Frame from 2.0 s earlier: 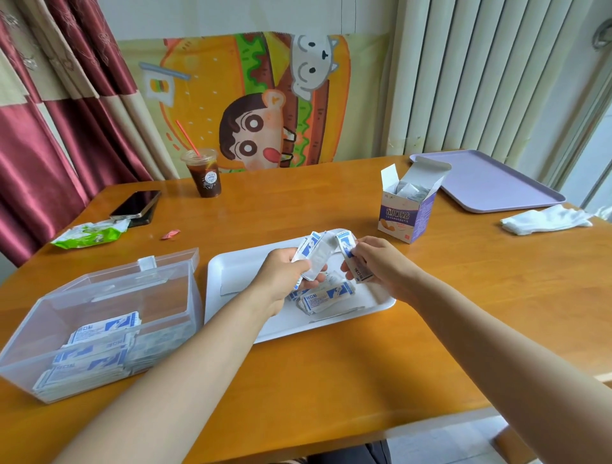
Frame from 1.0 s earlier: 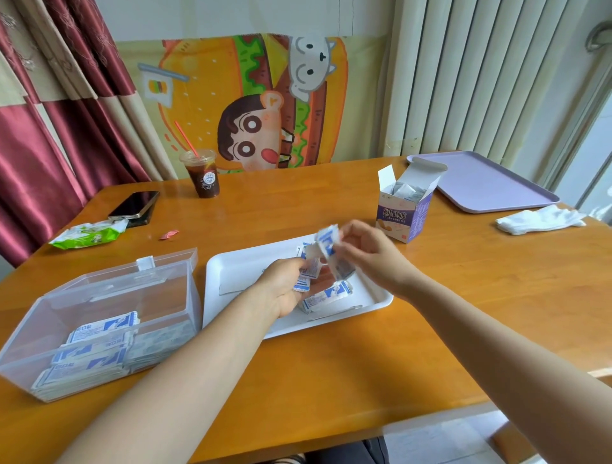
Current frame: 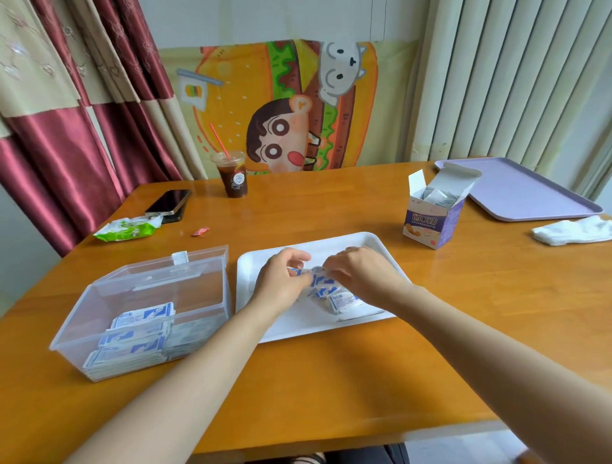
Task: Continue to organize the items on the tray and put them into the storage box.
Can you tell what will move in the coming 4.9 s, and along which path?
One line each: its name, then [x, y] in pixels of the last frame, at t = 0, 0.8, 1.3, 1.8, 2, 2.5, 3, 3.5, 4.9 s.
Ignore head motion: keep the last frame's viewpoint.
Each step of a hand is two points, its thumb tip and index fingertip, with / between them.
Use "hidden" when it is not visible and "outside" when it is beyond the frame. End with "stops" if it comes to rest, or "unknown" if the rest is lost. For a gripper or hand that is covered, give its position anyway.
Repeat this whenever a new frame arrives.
stack of blue-and-white bandage packets: [314, 275] [324, 288] [324, 289] [304, 287] [297, 303] [296, 307] [195, 236] [140, 300] [135, 316]
left hand: [312, 273]/[312, 258] [311, 302]/[310, 278] [305, 294]/[306, 285] [275, 286]/[275, 288] [262, 305]/[263, 298] [259, 308]/[266, 305] [162, 232]/[182, 239] [81, 290]/[71, 283] [82, 316]/[81, 309]
right hand: [331, 267]/[337, 278] [331, 297]/[326, 290] [332, 293]/[326, 290] [313, 294]/[309, 291] [313, 305]/[307, 300] [319, 302]/[311, 303] [219, 232]/[210, 226] [162, 287]/[158, 291] [150, 308]/[184, 291]

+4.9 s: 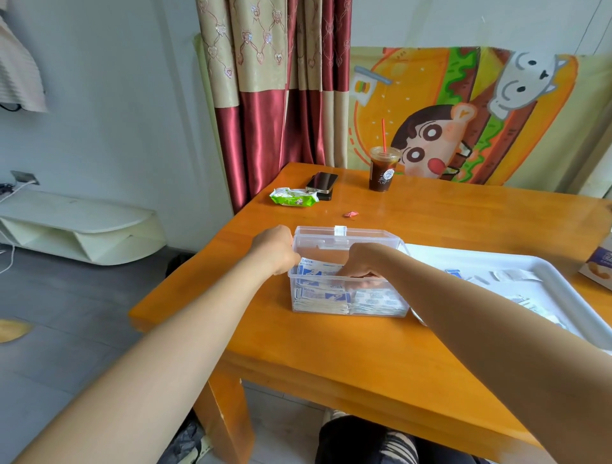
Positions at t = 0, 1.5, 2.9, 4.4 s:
bunch of blue-and-white bandage packets: [531, 308] [543, 320] [509, 274] [522, 265]
left hand: [297, 256]/[292, 250] [510, 303]/[506, 296] [486, 269]/[502, 265] [478, 263]/[494, 267]
right hand: [332, 266]/[352, 261] [547, 331]/[518, 301] [504, 267]/[501, 272] [514, 259]/[508, 266]

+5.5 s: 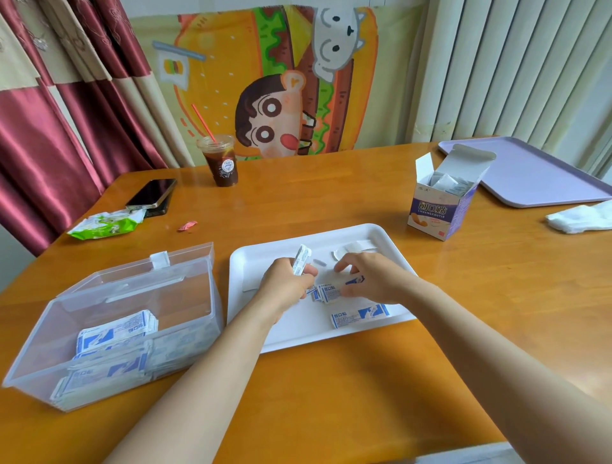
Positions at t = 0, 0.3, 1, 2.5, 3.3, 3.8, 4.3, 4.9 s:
bunch of blue-and-white bandage packets: [342, 284] [339, 289] [353, 279] [350, 270] [362, 273] [314, 259] [302, 264] [350, 250]
small stack of pale patterned bandage packets: [301, 261] [294, 251] [297, 257] [291, 266] [324, 260] [262, 255] [273, 265] [279, 267]
left hand: [306, 277]/[316, 272] [296, 262]/[308, 265] [292, 263]/[299, 267] [314, 282]/[294, 281] [322, 263]/[324, 253] [273, 263]/[263, 262] [278, 278]/[267, 274] [292, 273]/[277, 273]
right hand: [338, 288]/[335, 266] [338, 298]/[337, 278] [356, 288]/[361, 284] [348, 286]/[362, 283] [346, 278]/[336, 273] [308, 270]/[319, 265] [305, 279]/[313, 275] [344, 266]/[343, 259]

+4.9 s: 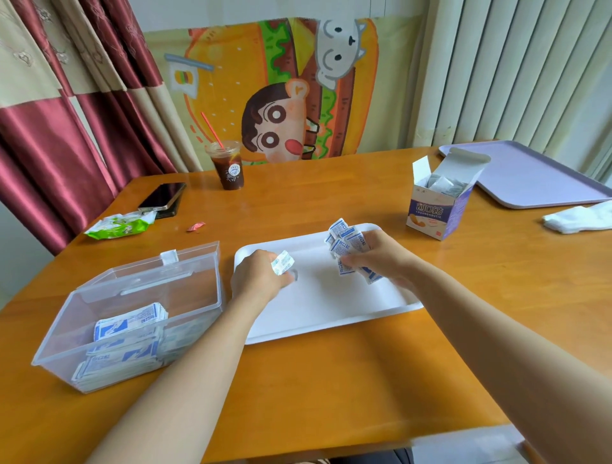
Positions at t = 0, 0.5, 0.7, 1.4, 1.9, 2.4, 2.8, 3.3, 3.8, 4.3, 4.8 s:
bunch of blue-and-white bandage packets: [349, 249] [345, 255] [346, 255] [349, 255] [360, 247] [381, 244] [369, 236] [369, 228] [352, 244] [356, 249] [339, 271]
small stack of pale patterned bandage packets: [282, 264] [288, 265] [286, 264] [298, 261] [290, 282] [323, 265] [312, 258] [307, 256] [317, 259] [299, 274] [288, 279]
left hand: [294, 270]/[280, 270] [303, 273]/[289, 275] [301, 274]/[287, 275] [305, 269]/[293, 276] [315, 235]/[311, 258] [342, 242]/[338, 249] [311, 245]/[313, 243] [312, 247]/[316, 243] [333, 244]/[333, 245] [297, 258]/[297, 263] [339, 279]/[338, 254]
right hand: [344, 263]/[343, 257] [336, 268]/[338, 262] [337, 268]/[339, 262] [340, 267]/[339, 263] [351, 257]/[346, 254] [368, 255]/[368, 247] [363, 244]/[368, 248] [358, 232]/[355, 226] [345, 251]/[336, 252] [358, 257]/[363, 259] [341, 277]/[340, 271]

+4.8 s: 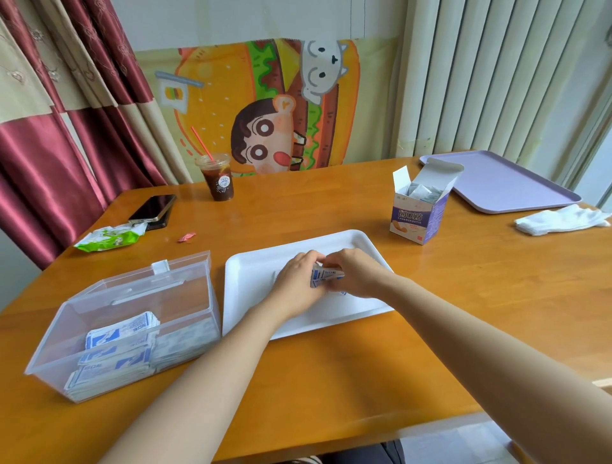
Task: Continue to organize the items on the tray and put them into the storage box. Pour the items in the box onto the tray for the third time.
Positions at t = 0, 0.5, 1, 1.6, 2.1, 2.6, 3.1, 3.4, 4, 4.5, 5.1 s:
bunch of blue-and-white bandage packets: [326, 276] [335, 277] [337, 278] [342, 279] [341, 281] [343, 285] [282, 242] [174, 260] [114, 322] [114, 334] [120, 332]
left hand: [326, 283]/[325, 260] [324, 279]/[327, 267] [321, 283]/[322, 272] [323, 279]/[320, 273] [322, 281]/[323, 273] [325, 283]/[327, 278] [267, 240]/[275, 244] [153, 253]/[168, 256] [66, 317]/[54, 318] [58, 324]/[42, 336] [112, 259]/[123, 251]
right hand: [328, 281]/[327, 276] [341, 285]/[336, 270] [341, 284]/[338, 259] [353, 275]/[346, 273] [355, 280]/[347, 276] [357, 283]/[347, 281] [289, 238]/[286, 243] [190, 256]/[193, 268] [131, 314]/[126, 315] [123, 330]/[138, 316] [178, 261]/[182, 269]

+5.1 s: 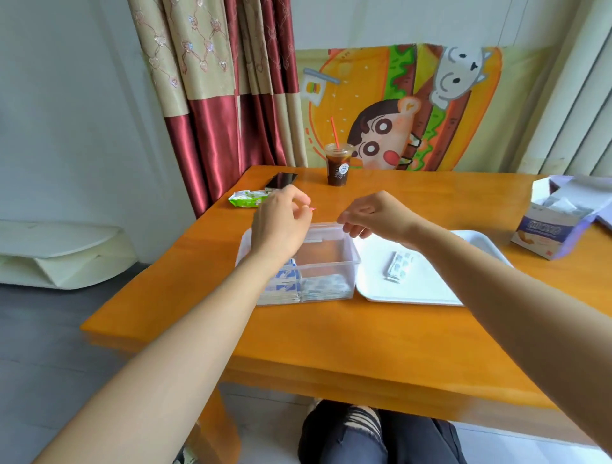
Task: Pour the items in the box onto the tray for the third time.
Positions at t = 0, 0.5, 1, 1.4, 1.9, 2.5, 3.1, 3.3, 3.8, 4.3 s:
purple-and-white cardboard bandage box: [553, 228] [540, 230] [525, 234] [472, 186] [415, 217] [402, 212] [400, 209] [420, 207] [438, 189] [446, 180]
pile of white bandage packets: [561, 205] [555, 206] [549, 207] [532, 215] [509, 227] [475, 244] [473, 274] stops
left hand: [303, 204]/[308, 200] [495, 249]/[487, 241] [480, 257]/[476, 258] [487, 236]/[449, 219] [428, 206]/[421, 209] [414, 203]/[406, 207] [427, 195]/[405, 173] [463, 199]/[437, 164] [436, 185]/[432, 181] [448, 182]/[439, 191]
right hand: [343, 217]/[341, 225] [547, 222]/[552, 199] [553, 218]/[551, 217] [530, 181]/[535, 182] [470, 221]/[466, 217] [463, 238]/[468, 242] [470, 228]/[483, 206] [455, 235]/[459, 201] [461, 218]/[481, 182] [489, 185]/[473, 193]

